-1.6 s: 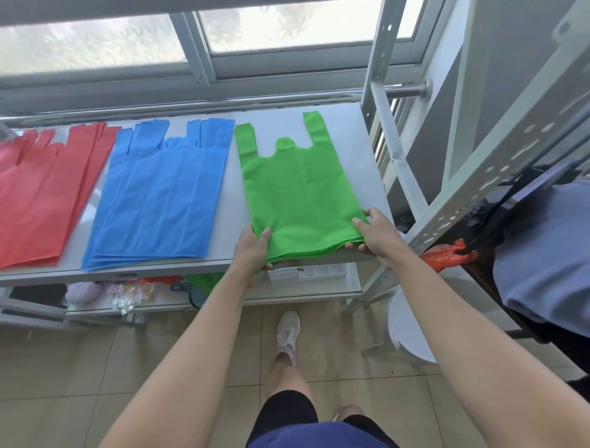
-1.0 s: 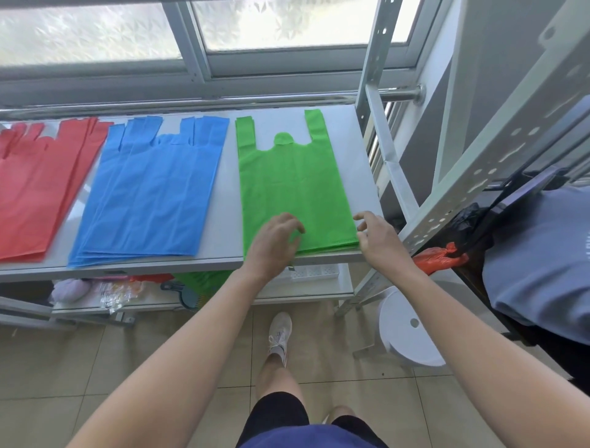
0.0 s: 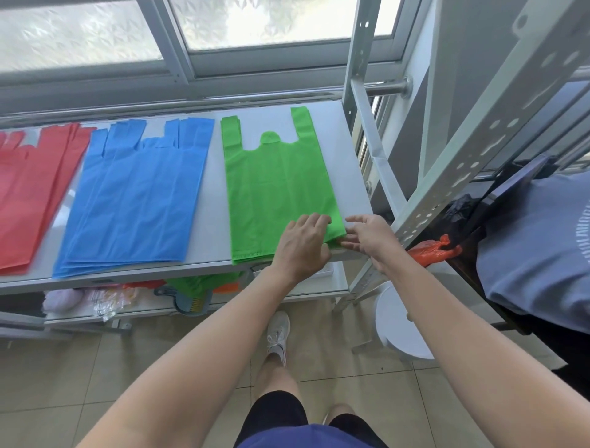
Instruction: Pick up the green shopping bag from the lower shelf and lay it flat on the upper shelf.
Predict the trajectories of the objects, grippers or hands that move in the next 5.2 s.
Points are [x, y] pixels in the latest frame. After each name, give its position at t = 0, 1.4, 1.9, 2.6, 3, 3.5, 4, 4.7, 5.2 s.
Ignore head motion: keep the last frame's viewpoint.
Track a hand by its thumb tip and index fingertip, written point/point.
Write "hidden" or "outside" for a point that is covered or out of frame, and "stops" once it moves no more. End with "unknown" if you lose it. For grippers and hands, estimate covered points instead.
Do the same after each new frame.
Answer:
stack of green shopping bags: [279, 188] [283, 190] [281, 191] [281, 187] [283, 190] [279, 197] [281, 195] [289, 200] [282, 200]
left hand: [323, 245]/[324, 224] [232, 253]/[246, 237] [253, 266]/[252, 239] [239, 227]/[240, 236] [264, 256]/[259, 242] [315, 266]/[311, 250] [287, 222]/[285, 221] [252, 143]/[234, 129] [254, 207]/[217, 199]
right hand: [352, 225]/[345, 222] [343, 223]/[348, 221] [340, 226]/[335, 212] [355, 213]/[348, 224] [346, 228]/[345, 229] [339, 241]/[333, 249] [325, 199]/[334, 185] [307, 142]/[327, 126] [312, 204]/[341, 190]

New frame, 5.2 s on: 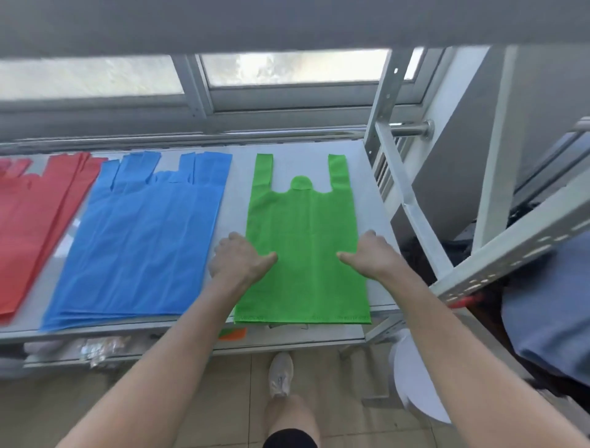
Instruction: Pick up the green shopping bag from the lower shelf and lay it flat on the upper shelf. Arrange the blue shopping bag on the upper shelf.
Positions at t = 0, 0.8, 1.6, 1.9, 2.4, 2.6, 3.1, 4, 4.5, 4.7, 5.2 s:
stack of green shopping bags: [302, 243] [302, 240] [320, 225] stops
stack of blue shopping bags: [143, 240] [143, 240] [143, 240] [143, 240] [143, 240] [143, 240] [154, 253] [176, 268] [173, 269] [172, 270] [165, 274]
left hand: [274, 253]/[232, 241] [252, 284]/[248, 288] [272, 273]/[264, 280] [242, 294]/[219, 282] [93, 330]/[89, 323] [86, 291]/[63, 288] [99, 295]/[87, 269] [126, 236]/[115, 220] [130, 225]/[124, 231] [124, 227]/[128, 228] [103, 237]/[105, 228]
right hand: [339, 252]/[368, 237] [358, 285]/[360, 288] [384, 271]/[388, 255] [351, 282]/[354, 229] [193, 326]/[206, 287] [177, 288]/[209, 258] [168, 296]/[199, 270] [210, 244]/[231, 224] [199, 227]/[225, 225] [207, 226]/[223, 225] [191, 225]/[195, 211]

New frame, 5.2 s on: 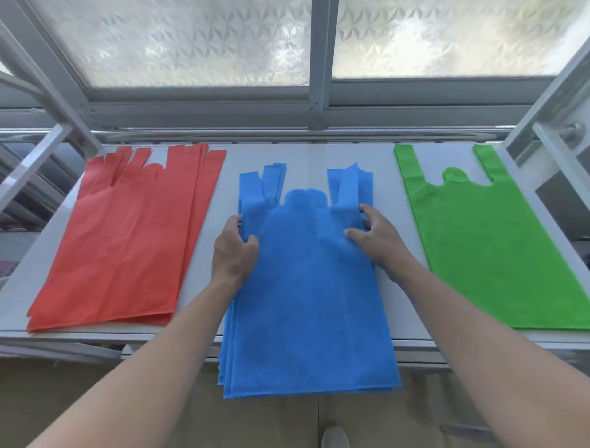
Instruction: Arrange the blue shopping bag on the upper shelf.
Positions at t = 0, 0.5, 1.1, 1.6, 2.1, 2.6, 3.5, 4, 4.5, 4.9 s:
stack of blue shopping bags: [308, 282] [307, 283] [308, 286] [308, 277] [312, 279] [315, 277] [308, 241] stops
left hand: [251, 237]/[252, 227] [242, 207]/[243, 178] [262, 211]/[245, 208] [261, 179]/[261, 172] [277, 229]/[241, 218] [253, 323]/[234, 300] [299, 339]/[306, 296] [305, 321]/[313, 302] [303, 313]/[304, 310] [297, 321]/[301, 313]
right hand: [349, 230]/[347, 214] [347, 195]/[348, 179] [334, 206]/[352, 206] [359, 192]/[359, 193] [356, 243]/[387, 236] [379, 348]/[397, 329] [375, 289]/[375, 267] [382, 301]/[392, 274] [406, 309]/[392, 297] [381, 307]/[383, 309]

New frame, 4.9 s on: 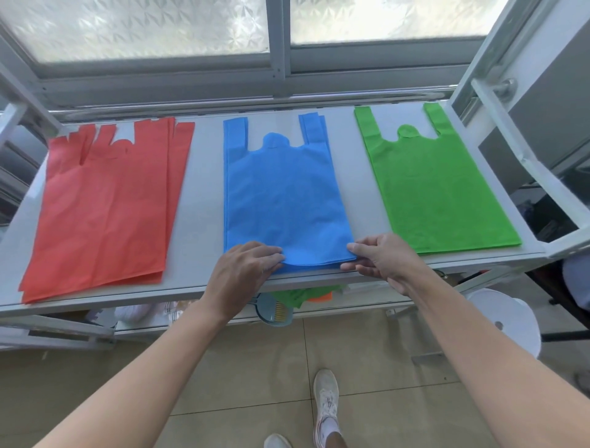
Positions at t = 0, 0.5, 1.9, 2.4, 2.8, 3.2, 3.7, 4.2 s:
left hand: [277, 264]/[280, 257] [275, 267]/[275, 264] [235, 271]/[247, 257] [331, 261]/[319, 248] [308, 248]/[309, 250] [309, 240]/[311, 234] [301, 228]/[304, 239] [313, 248]/[317, 240]
right hand: [347, 244]/[350, 248] [341, 251]/[348, 250] [342, 251]/[351, 251] [341, 250]/[351, 256] [354, 237]/[348, 243] [356, 243]/[353, 240] [346, 242]/[348, 234] [341, 236]/[344, 238]

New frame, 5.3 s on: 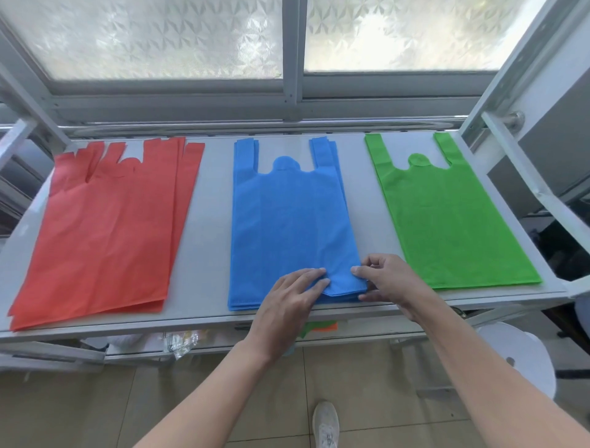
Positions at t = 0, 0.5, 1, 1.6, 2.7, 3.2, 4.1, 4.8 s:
stack of blue shopping bags: [291, 225] [291, 225] [291, 226] [291, 234] [289, 237] [291, 238] [293, 234] [289, 226]
left hand: [308, 298]/[325, 279] [337, 303]/[327, 280] [221, 290]/[215, 260] [250, 182]/[244, 187] [264, 151]/[266, 152] [257, 151]/[252, 148] [251, 188]/[246, 174] [251, 281]/[223, 284]
right hand: [349, 268]/[361, 274] [349, 269]/[361, 260] [348, 272]/[346, 266] [336, 190]/[334, 192] [330, 156]/[332, 160] [337, 161]/[342, 167] [338, 206]/[343, 181] [325, 272]/[343, 270]

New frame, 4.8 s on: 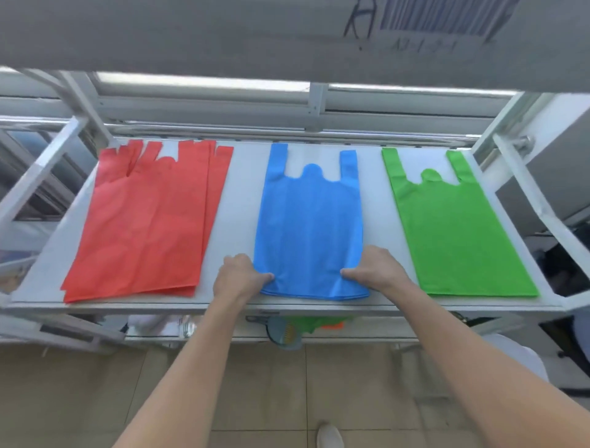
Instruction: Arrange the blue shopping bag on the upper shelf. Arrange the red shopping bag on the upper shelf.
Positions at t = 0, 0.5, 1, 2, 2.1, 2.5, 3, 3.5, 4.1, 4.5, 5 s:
stack of blue shopping bags: [310, 228] [313, 229] [315, 228] [298, 228] stops
stack of red shopping bags: [149, 222] [149, 222] [149, 222] [149, 222] [149, 222] [152, 223] [155, 224] [151, 233] [152, 239] [168, 256] [193, 255]
left hand: [273, 275]/[248, 276] [260, 269]/[255, 281] [266, 269]/[260, 274] [86, 276]/[82, 252] [108, 273]/[95, 246] [148, 286]/[152, 269] [86, 240]/[100, 242] [125, 296]/[149, 270] [118, 313]/[147, 285] [85, 259]/[80, 252] [114, 196]/[86, 192]
right hand: [341, 271]/[356, 272] [365, 263]/[370, 252] [368, 268]/[368, 268] [197, 286]/[193, 259] [191, 280]/[193, 253] [187, 268]/[190, 257] [185, 238]/[190, 248] [173, 283]/[172, 273] [169, 241]/[176, 249] [168, 267]/[184, 257] [187, 187]/[192, 185]

